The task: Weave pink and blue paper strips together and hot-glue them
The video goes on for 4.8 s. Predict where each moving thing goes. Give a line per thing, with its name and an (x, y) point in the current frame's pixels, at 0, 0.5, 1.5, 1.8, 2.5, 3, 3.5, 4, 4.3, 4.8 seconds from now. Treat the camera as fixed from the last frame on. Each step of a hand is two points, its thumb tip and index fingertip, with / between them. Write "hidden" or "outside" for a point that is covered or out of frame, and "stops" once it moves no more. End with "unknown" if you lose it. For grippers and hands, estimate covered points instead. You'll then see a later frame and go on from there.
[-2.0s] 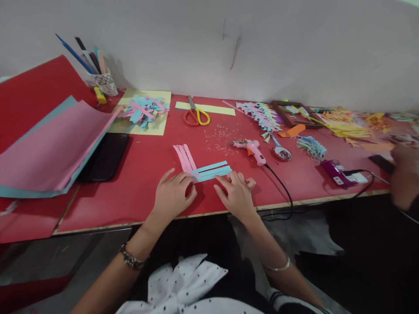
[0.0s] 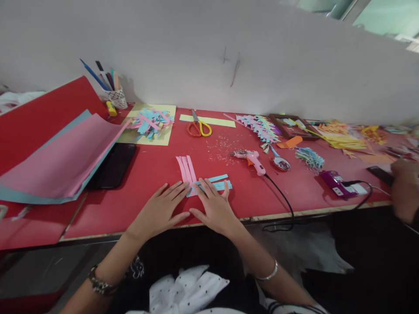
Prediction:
pink hot glue gun: (251, 158) (251, 158) (251, 158) (251, 158) (251, 158) (252, 158) (247, 161) (221, 175) stops
left hand: (188, 212)/(191, 189) (189, 217)/(194, 191) (189, 176)/(187, 188) (190, 176)/(190, 187) (189, 179)/(190, 187) (187, 178)/(190, 187) (182, 176)/(188, 183) stops
right hand: (190, 207)/(193, 186) (207, 184)/(204, 181) (199, 196)/(198, 177) (196, 197)/(196, 185) (225, 178)/(217, 180) (253, 169)/(256, 163) (248, 173)/(251, 165) (220, 186)/(227, 176) (222, 185)/(225, 175) (227, 184)/(227, 176)

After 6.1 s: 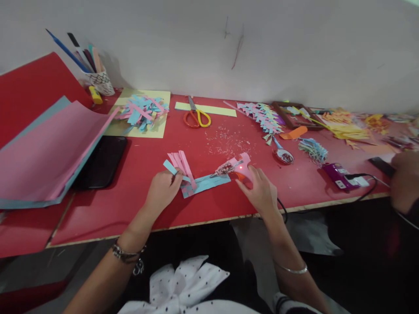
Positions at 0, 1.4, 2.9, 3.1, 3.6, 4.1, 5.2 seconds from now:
pink hot glue gun: (238, 167) (250, 163) (257, 154) stops
right hand: (237, 178)/(245, 167) (256, 175)/(256, 166) (203, 164)/(197, 163) (215, 168)/(210, 165) (223, 170)/(214, 169) (221, 173)/(214, 168) (195, 200)/(193, 185)

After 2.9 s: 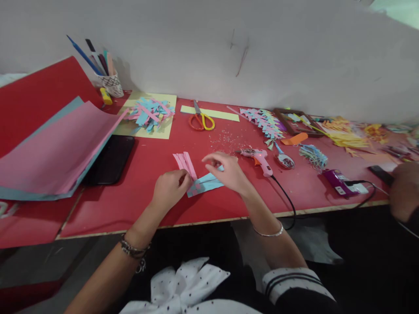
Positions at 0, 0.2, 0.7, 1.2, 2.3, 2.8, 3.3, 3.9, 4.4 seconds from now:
left hand: (186, 176)/(188, 184) (189, 177)/(189, 184) (188, 178)/(187, 183) (188, 178)/(188, 183) (189, 177)/(188, 185) (188, 179)/(187, 185) (188, 178)/(187, 184) (196, 183)/(191, 183) (182, 185)/(184, 183)
right hand: (208, 165)/(202, 164) (219, 169)/(214, 166) (226, 172)/(217, 171) (224, 175)/(218, 170) (198, 200)/(197, 186) (220, 186)/(222, 176) (214, 190)/(215, 178) (223, 186)/(224, 171) (200, 201)/(200, 178)

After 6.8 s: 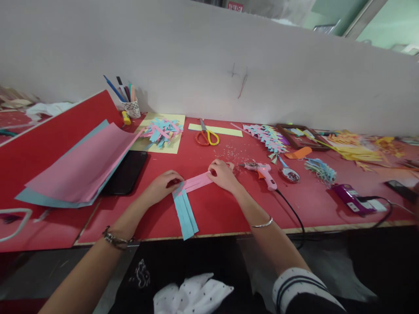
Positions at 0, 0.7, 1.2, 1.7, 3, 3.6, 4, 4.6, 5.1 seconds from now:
pink hot glue gun: (263, 171) (263, 171) (263, 171) (263, 171) (199, 174) (196, 174) (198, 173) (201, 171) (201, 170)
left hand: (179, 183)/(183, 183) (178, 183)/(184, 182) (189, 184)/(184, 187) (177, 182)/(177, 183) (160, 187)/(163, 189) (161, 187)/(160, 198) stops
right hand: (208, 173)/(209, 175) (199, 178)/(203, 180) (197, 175)/(202, 177) (223, 176)/(220, 177) (204, 186)/(209, 176) (207, 183)/(206, 174) (210, 180)/(207, 172) (208, 182)/(212, 170) (211, 178)/(210, 168)

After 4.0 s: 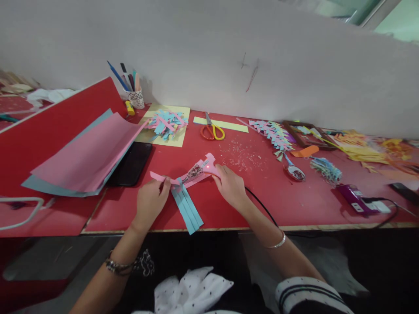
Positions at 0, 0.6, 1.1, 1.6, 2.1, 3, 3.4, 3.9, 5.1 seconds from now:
pink hot glue gun: (204, 167) (207, 166) (207, 165) (210, 163) (217, 161) (229, 157) (232, 153) (220, 160) (222, 159)
right hand: (215, 175)/(213, 167) (214, 177)/(217, 165) (217, 173)/(216, 163) (222, 171)/(219, 162) (229, 170)/(225, 160) (239, 167)/(237, 158) (233, 166)/(239, 156) (233, 171)/(229, 159) (226, 172)/(231, 160)

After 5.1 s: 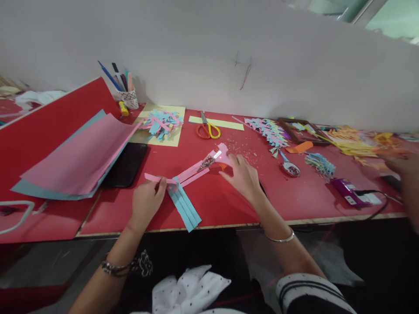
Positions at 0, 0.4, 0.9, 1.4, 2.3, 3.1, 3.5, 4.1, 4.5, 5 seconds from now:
pink hot glue gun: (218, 157) (217, 157) (221, 156) (243, 148) (248, 157) stops
left hand: (162, 180)/(163, 189) (163, 180)/(162, 191) (163, 180)/(162, 190) (163, 180)/(162, 191) (175, 186)/(175, 186) (175, 187)/(176, 185) (173, 186)/(175, 187) stops
right hand: (222, 170)/(227, 158) (226, 167)/(226, 159) (230, 165)/(229, 156) (243, 160)/(249, 154) (195, 164)/(192, 163) (202, 167)/(198, 166) (198, 170)/(191, 169) (212, 174)/(197, 171) (213, 176)/(196, 173) (217, 172)/(203, 166)

